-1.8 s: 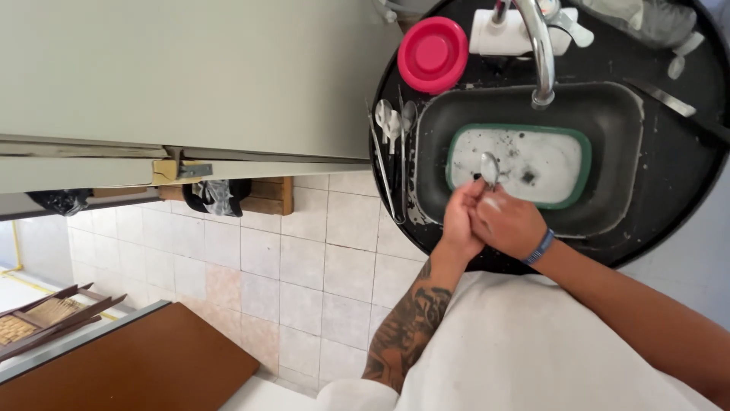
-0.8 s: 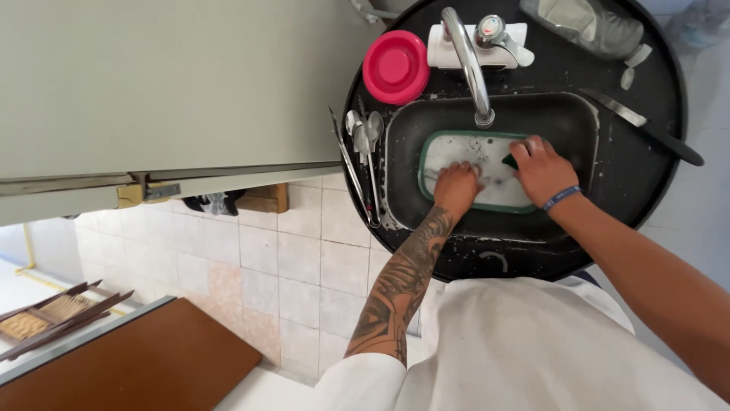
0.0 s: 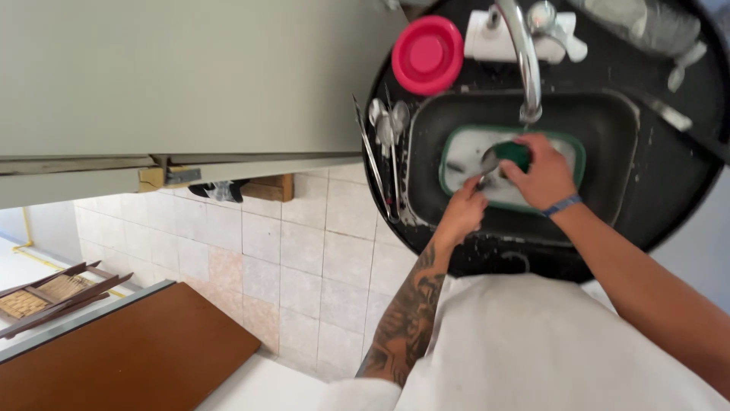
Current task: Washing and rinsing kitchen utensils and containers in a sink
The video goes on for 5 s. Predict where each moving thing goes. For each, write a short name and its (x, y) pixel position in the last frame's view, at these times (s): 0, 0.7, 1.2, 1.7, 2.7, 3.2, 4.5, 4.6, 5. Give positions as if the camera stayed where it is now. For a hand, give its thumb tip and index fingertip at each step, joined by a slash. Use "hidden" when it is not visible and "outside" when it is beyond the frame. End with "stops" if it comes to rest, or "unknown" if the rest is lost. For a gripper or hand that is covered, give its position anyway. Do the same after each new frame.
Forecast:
green and yellow sponge: (512, 155) (535, 146) (501, 144) (469, 166) (478, 220) hidden (502, 210) (516, 206) (547, 203)
black-handled metal spoon: (484, 174) (466, 167) (447, 164) (442, 170) (481, 166) (487, 177) (435, 174) (398, 156) (377, 138)
left hand: (478, 193)/(481, 180) (460, 178)/(475, 176) (442, 179)/(450, 169) (436, 184)/(445, 177) (481, 184)/(481, 165) (486, 197)/(484, 178) (442, 180)/(436, 173) (404, 170)/(404, 166) (429, 160)/(427, 143)
right hand: (504, 163)/(520, 139) (532, 157)/(546, 140) (499, 154)/(507, 140) (457, 168)/(465, 160) (466, 226)/(477, 217) (499, 115)/(516, 129) (489, 206)/(500, 205) (502, 201)/(512, 200) (545, 198)/(548, 187)

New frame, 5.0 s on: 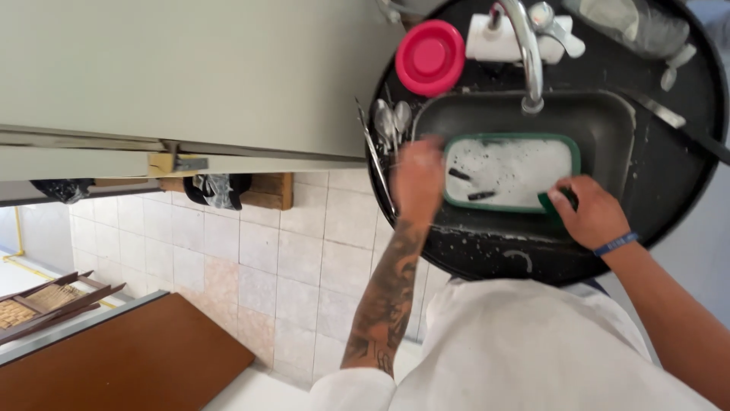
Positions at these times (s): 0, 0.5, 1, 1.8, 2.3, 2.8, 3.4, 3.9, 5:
green and yellow sponge: (555, 201) (511, 157) (528, 160) hidden hidden hidden hidden hidden (562, 176)
black-handled metal spoon: (482, 195) (484, 193) (476, 187) (484, 191) (509, 182) (517, 207) (507, 159) (489, 157) hidden
left hand: (439, 158)/(437, 142) (475, 193)/(471, 191) (469, 197)/(458, 206) (484, 176)/(499, 177) (500, 197)/(503, 203) (496, 201)/(520, 222) (502, 175)/(502, 166) (481, 167)/(491, 152) (511, 188)/(514, 155)
right hand: (554, 195)/(556, 186) (515, 164)/(515, 153) (525, 163)/(526, 146) (487, 201)/(499, 181) (510, 181)/(508, 171) (480, 165)/(485, 169) (513, 213)/(516, 203) (492, 192)/(499, 182) (566, 179)/(562, 162)

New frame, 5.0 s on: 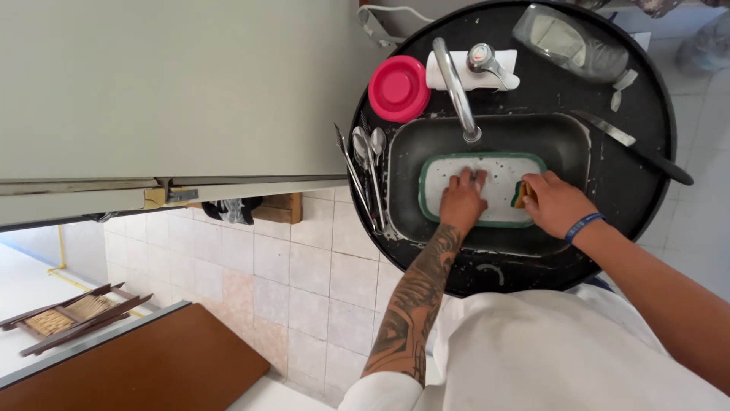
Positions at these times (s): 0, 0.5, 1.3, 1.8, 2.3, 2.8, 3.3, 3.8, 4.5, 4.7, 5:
green and yellow sponge: (522, 194) (532, 191) (457, 185) (441, 170) (445, 199) (461, 182) (450, 195) (462, 239) hidden hidden hidden
black-handled metal spoon: hidden (470, 196) (454, 206) (417, 191) (414, 194) (449, 198) (445, 190) (446, 193) (452, 198) (440, 186) (426, 192)
left hand: (482, 204)/(482, 173) (476, 203)/(463, 199) (455, 219)/(453, 215) (417, 214)/(421, 204) (416, 218)/(422, 210) (441, 210)/(453, 211) (441, 212)/(449, 213) (455, 203)/(459, 197) (448, 206)/(458, 224) (440, 188)/(456, 182) (434, 203)/(428, 192)
right hand: (525, 197)/(523, 180) (537, 190)/(537, 172) (458, 177)/(471, 176) (445, 176)/(437, 161) (441, 208)/(437, 202) (454, 195)/(453, 168) (447, 199)/(449, 188) (455, 240)/(452, 225) (447, 188)/(467, 189) (441, 219)/(458, 217) (458, 238)/(474, 237)

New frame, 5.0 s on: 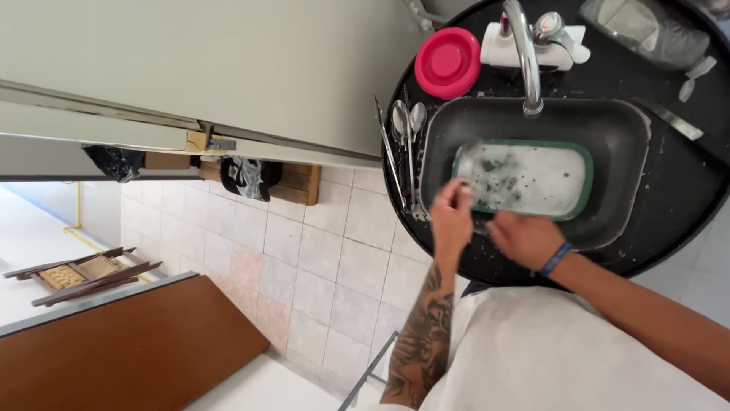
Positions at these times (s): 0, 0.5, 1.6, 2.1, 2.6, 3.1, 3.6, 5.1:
green and yellow sponge: hidden hidden (545, 166) (501, 202) (505, 174) (542, 148) (485, 164) (511, 156)
black-handled metal spoon: (463, 177) (404, 136) hidden hidden hidden hidden hidden hidden
small black-handled knife: hidden hidden (488, 192) (464, 178) (502, 173) (473, 186) (441, 192) (496, 186)
left hand: (470, 189)/(464, 178) (411, 168)/(401, 148) (487, 203)/(481, 198) (468, 198)/(469, 201) (489, 197)/(488, 202) (466, 203)/(471, 214) (439, 209)/(445, 218) (486, 203)/(486, 213)
right hand: (490, 228)/(507, 228) (583, 194)/(588, 201) (545, 181)/(538, 168) (500, 206)/(494, 193) (496, 165)/(493, 180) (571, 125)/(529, 148) (473, 174)/(489, 149) (532, 121)/(509, 147)

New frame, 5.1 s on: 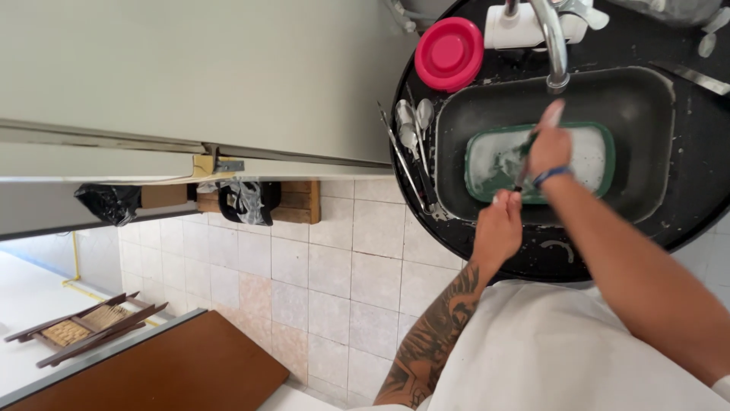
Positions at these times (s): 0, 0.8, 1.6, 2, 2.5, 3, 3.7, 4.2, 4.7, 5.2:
green and yellow sponge: (532, 142) hidden (513, 156) (483, 177) (497, 178) (525, 131) hidden hidden (609, 184) (606, 187)
small black-handled knife: (521, 175) (513, 164) (467, 189) (456, 198) (473, 183) (525, 178) (486, 168) (416, 146) (410, 139) (411, 128)
left hand: (515, 194)/(515, 204) (505, 170)/(512, 167) (455, 189)/(491, 197) (445, 203)/(482, 209) (470, 191)/(470, 186) (520, 193)/(522, 199) (484, 174)/(498, 162) (415, 164)/(418, 164) (413, 155)/(398, 149) (420, 139)/(417, 144)
right hand: (549, 103)/(527, 133) (493, 195)/(515, 207) (520, 171)/(508, 167) (485, 190)/(476, 173) (508, 168)/(480, 161) (545, 91)/(514, 133) (494, 198)/(508, 186) (559, 210)/(568, 213) (598, 188)/(608, 188) (594, 189)/(602, 182)

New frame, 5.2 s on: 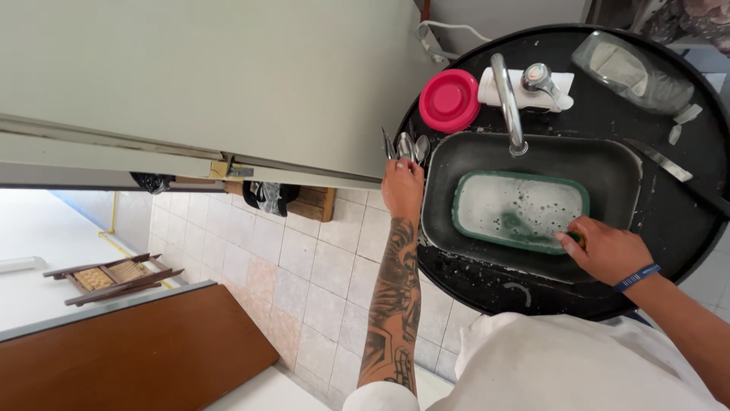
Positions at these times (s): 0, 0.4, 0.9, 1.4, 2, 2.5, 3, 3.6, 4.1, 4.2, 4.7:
green and yellow sponge: (575, 239) (575, 239) (577, 238) (576, 240) (559, 226) (544, 214) (477, 215) (503, 196) (495, 195) (497, 194) (555, 180)
small black-handled knife: (404, 155) (403, 155) (404, 154) (403, 155) (404, 180) stops
long black-handled kitchen knife: (688, 178) (688, 178) (688, 178) (688, 178) (688, 178) (520, 205) (458, 225) (492, 203) (488, 201) (488, 203) (460, 228)
left hand: (414, 165)/(411, 169) (412, 168)/(410, 167) (414, 166)/(412, 171) (402, 167)/(402, 170) (510, 212)/(521, 182) (522, 207)/(529, 211) (461, 220)/(468, 215) (503, 222)/(497, 213) (489, 219)/(484, 207) (489, 222)/(486, 209) (467, 238)/(467, 224)
right hand: (562, 239)/(574, 233) (562, 239)/(575, 235) (564, 240)/(576, 230) (562, 240)/(577, 231) (627, 208)/(632, 204) (529, 222)/(530, 205) (477, 223)/(468, 206) (503, 203)/(507, 191) (491, 203)/(504, 199) (492, 198)/(510, 195) (541, 186)/(557, 176)

